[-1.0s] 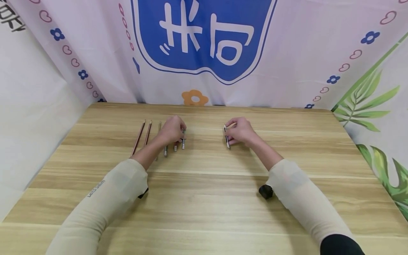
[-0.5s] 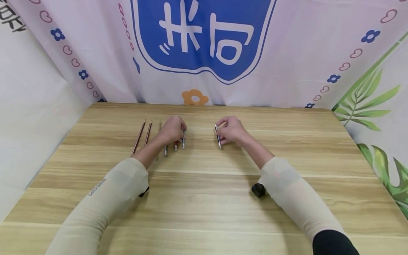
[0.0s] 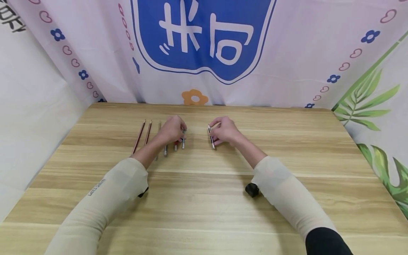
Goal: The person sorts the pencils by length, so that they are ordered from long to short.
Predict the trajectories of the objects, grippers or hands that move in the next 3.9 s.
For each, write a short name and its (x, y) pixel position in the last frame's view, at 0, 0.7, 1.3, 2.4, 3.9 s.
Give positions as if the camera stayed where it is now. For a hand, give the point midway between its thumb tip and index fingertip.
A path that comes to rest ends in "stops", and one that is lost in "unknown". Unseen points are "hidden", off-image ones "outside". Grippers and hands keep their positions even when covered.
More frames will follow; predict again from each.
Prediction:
short black pencil: (211, 137) (204, 137) (197, 137) (193, 136) (191, 138)
right hand: (204, 132) (197, 132) (190, 132) stops

